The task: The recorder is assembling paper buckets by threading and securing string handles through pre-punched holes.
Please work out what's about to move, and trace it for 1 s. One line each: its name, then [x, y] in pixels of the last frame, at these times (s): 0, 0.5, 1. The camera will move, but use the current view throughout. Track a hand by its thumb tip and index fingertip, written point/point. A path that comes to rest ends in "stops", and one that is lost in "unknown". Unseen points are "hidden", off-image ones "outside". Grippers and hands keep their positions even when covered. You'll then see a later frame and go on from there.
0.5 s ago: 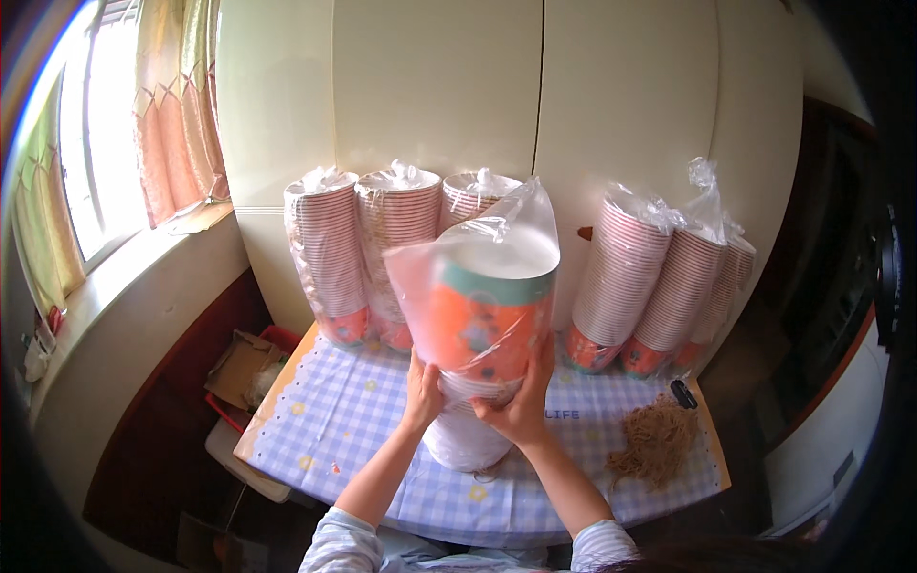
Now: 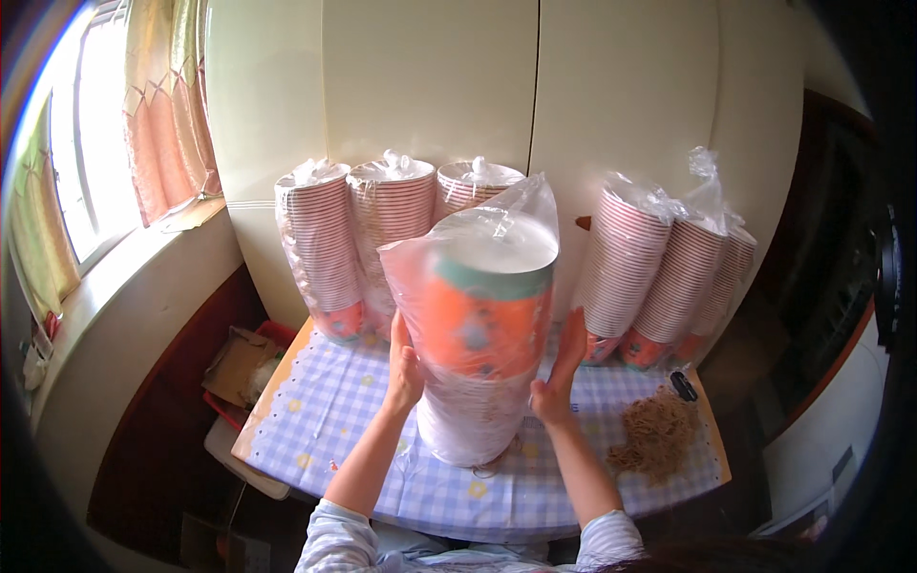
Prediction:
left hand: [403, 347]/[407, 302] [431, 346]/[423, 301] [425, 385]/[412, 342]
right hand: [526, 380]/[582, 317] [521, 345]/[553, 286] [510, 395]/[548, 325]

